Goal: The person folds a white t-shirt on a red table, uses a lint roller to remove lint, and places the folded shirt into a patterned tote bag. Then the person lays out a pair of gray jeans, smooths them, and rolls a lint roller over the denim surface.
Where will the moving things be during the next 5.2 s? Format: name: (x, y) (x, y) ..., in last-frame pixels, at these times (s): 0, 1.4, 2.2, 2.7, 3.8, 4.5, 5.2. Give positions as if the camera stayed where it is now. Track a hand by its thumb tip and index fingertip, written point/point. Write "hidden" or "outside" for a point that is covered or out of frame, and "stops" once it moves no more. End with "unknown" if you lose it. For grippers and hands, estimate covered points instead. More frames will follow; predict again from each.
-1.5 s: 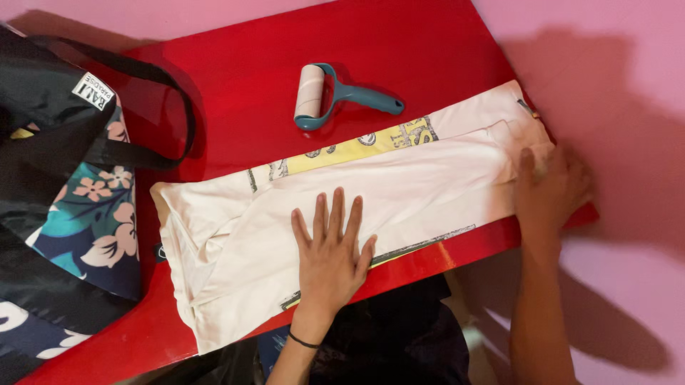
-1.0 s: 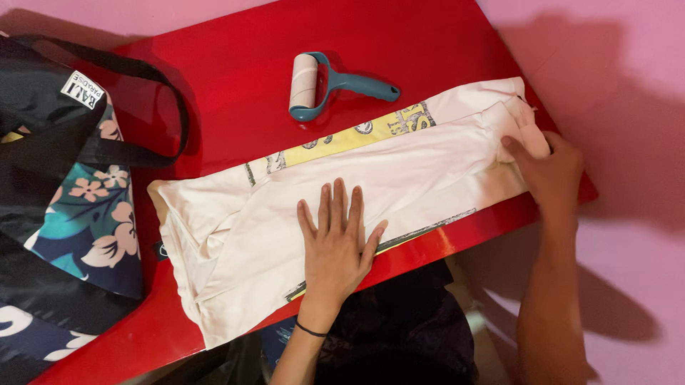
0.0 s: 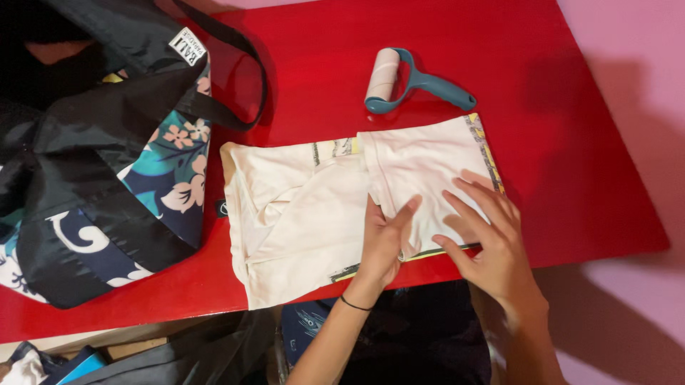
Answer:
white t-shirt with yellow print: (364, 203) (342, 214) (336, 213) (331, 218) (328, 220) (404, 203) (395, 202)
left hand: (413, 203)/(399, 175) (315, 249)/(294, 205) (296, 224)/(261, 185) (267, 231)/(236, 190) (267, 267)/(226, 246) (333, 250)/(305, 220) (339, 254)/(318, 224)
right hand: (437, 237)/(446, 194) (415, 270)/(419, 231) (411, 277)/(416, 233) (425, 262)/(426, 223) (425, 249)/(432, 207) (509, 250)/(501, 204) (372, 157)/(364, 140)

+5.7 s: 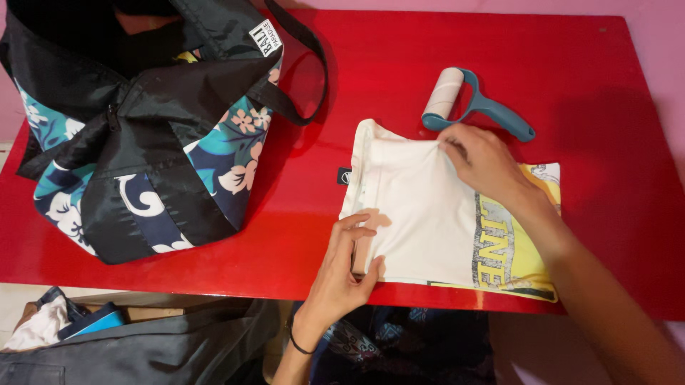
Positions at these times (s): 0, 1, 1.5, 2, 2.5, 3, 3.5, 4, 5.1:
white t-shirt with yellow print: (449, 217) (451, 209) (448, 211) (435, 212) (421, 202) (420, 187) (417, 187) (418, 184) (418, 178)
teal-handled lint roller: (471, 103) (471, 103) (471, 103) (471, 103) (471, 103) (471, 103) (471, 103) (471, 103) (544, 126)
left hand: (381, 258)/(373, 231) (376, 256)/(372, 231) (432, 242)/(385, 199) (418, 187)/(375, 155) (421, 171)/(390, 123) (418, 151)/(403, 106) (392, 159)/(348, 123) (389, 151)/(347, 109) (430, 250)/(394, 193)
right hand: (441, 151)/(441, 147) (429, 149)/(428, 134) (484, 218)/(476, 185) (459, 234)/(471, 200) (440, 238)/(460, 198) (436, 157)/(438, 121) (439, 144)/(455, 118) (440, 126)/(446, 99) (533, 164)/(552, 125)

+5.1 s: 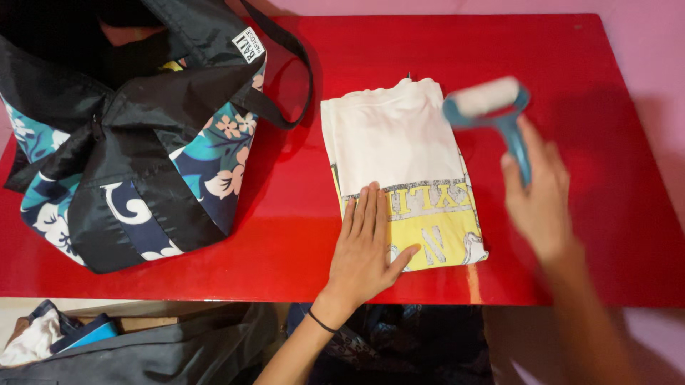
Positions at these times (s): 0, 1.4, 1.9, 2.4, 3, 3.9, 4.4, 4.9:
white t-shirt with yellow print: (401, 176) (399, 172) (397, 172) (397, 171) (389, 164) (381, 160) (385, 163) (396, 173)
teal-handled lint roller: (499, 118) (466, 238) (430, 125) (412, 85) (398, 153) (427, 214) (408, 179) (414, 106)
left hand: (417, 246)/(379, 192) (404, 238)/(383, 192) (401, 238)/(400, 194) (402, 239)/(401, 195) (403, 235)/(397, 194) (397, 231)/(382, 189) (399, 234)/(381, 191) (403, 239)/(384, 193)
right hand: (510, 158)/(525, 119) (476, 291)/(485, 251) (450, 173)/(455, 147) (426, 121)/(433, 95) (449, 222)/(458, 188) (471, 287)/(487, 251) (450, 246)/(465, 212) (441, 144)/(449, 117)

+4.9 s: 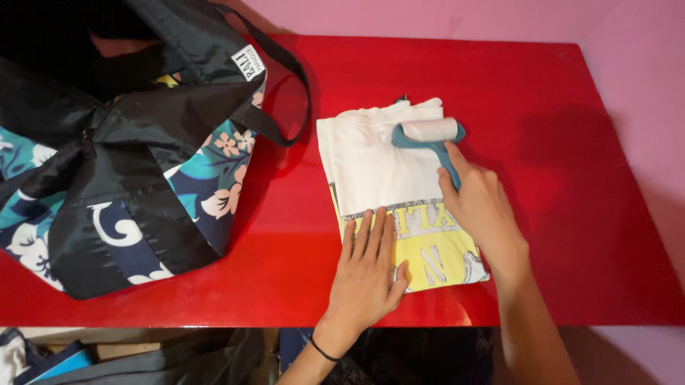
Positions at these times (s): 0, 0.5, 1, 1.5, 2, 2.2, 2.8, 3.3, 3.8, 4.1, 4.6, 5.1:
white t-shirt with yellow print: (398, 196) (402, 195) (402, 198) (404, 194) (398, 197) (397, 197) (394, 199) (395, 194) (400, 197) (404, 199) (412, 199) (406, 201)
teal-handled lint roller: (435, 144) (435, 132) (424, 163) (412, 139) (403, 141) (404, 146) (401, 144) (416, 234) (403, 291) (402, 286) (390, 254) (368, 198)
left hand: (405, 263)/(386, 216) (407, 263)/(388, 217) (403, 253)/(387, 214) (368, 175)/(355, 140) (365, 177)/(353, 141) (363, 176)/(355, 138) (364, 177)/(352, 140) (362, 176)/(352, 140) (361, 174)/(356, 139) (352, 172)/(353, 143) (325, 139)/(327, 122) (312, 134)/(322, 120)
right hand: (444, 168)/(451, 141) (443, 156)/(451, 128) (437, 188)/(444, 160) (424, 157)/(428, 137) (415, 161)/(423, 136) (414, 167)/(422, 142) (405, 162)/(415, 137) (421, 269)/(433, 232) (414, 339)/(422, 291) (407, 330)/(418, 284) (394, 286)/(406, 240) (378, 220)/(384, 190)

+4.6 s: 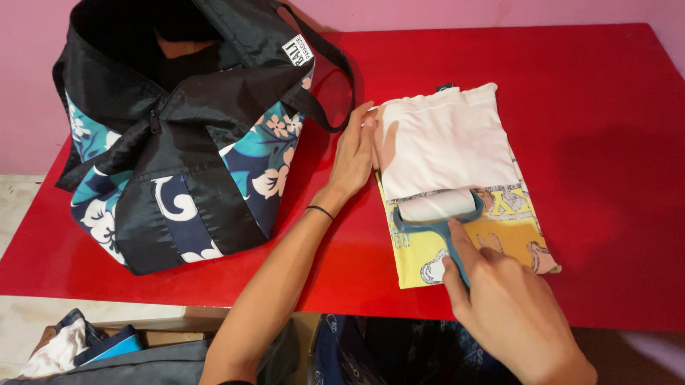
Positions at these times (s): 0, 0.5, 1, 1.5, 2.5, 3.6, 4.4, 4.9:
white t-shirt with yellow print: (458, 182) (451, 184) (447, 185) (452, 180) (449, 183) (463, 198) (470, 271) (464, 275)
teal-handled lint roller: (442, 224) (421, 169) (400, 117) (412, 150) (609, 165) (626, 172) stops
left hand: (369, 119)/(371, 105) (358, 114)/(366, 103) (355, 114)/(364, 100) (367, 117)/(384, 121) (449, 199)/(446, 154) (468, 296)/(456, 264) outside/(442, 351) (386, 340)/(432, 327)
right hand: (443, 261)/(455, 216) (426, 194)/(432, 166) (406, 134)/(415, 125) (408, 185)/(419, 153) (608, 196)/(634, 168) (518, 285)/(501, 260) (526, 362)/(528, 316) (536, 355)/(532, 313)

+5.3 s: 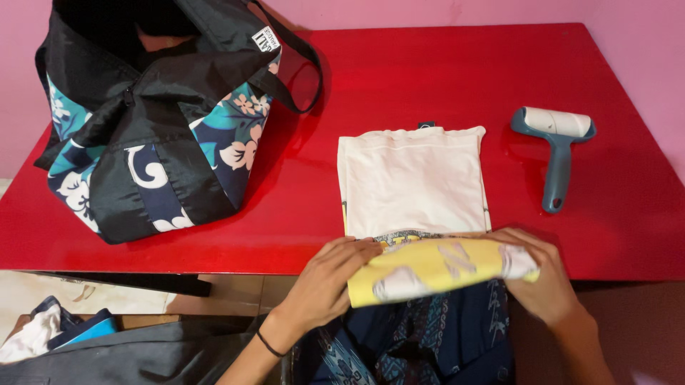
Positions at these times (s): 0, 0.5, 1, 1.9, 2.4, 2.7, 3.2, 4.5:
white t-shirt with yellow print: (417, 212) (420, 190) (420, 183) (409, 164) (408, 165) (410, 163) (408, 166) (406, 193)
left hand: (365, 278)/(378, 249) (362, 196)/(361, 204) (358, 174)/(350, 189) (354, 143)/(341, 146) (359, 139)/(345, 148) (361, 139)/(343, 145) (361, 145)/(345, 141) (428, 120)/(426, 104)
right hand: (487, 262)/(481, 237) (479, 216)/(486, 236) (479, 182)/(481, 199) (458, 147)/(469, 149) (458, 152)/(468, 149) (466, 148)/(471, 154) (460, 160)/(458, 144) (448, 229)/(467, 223)

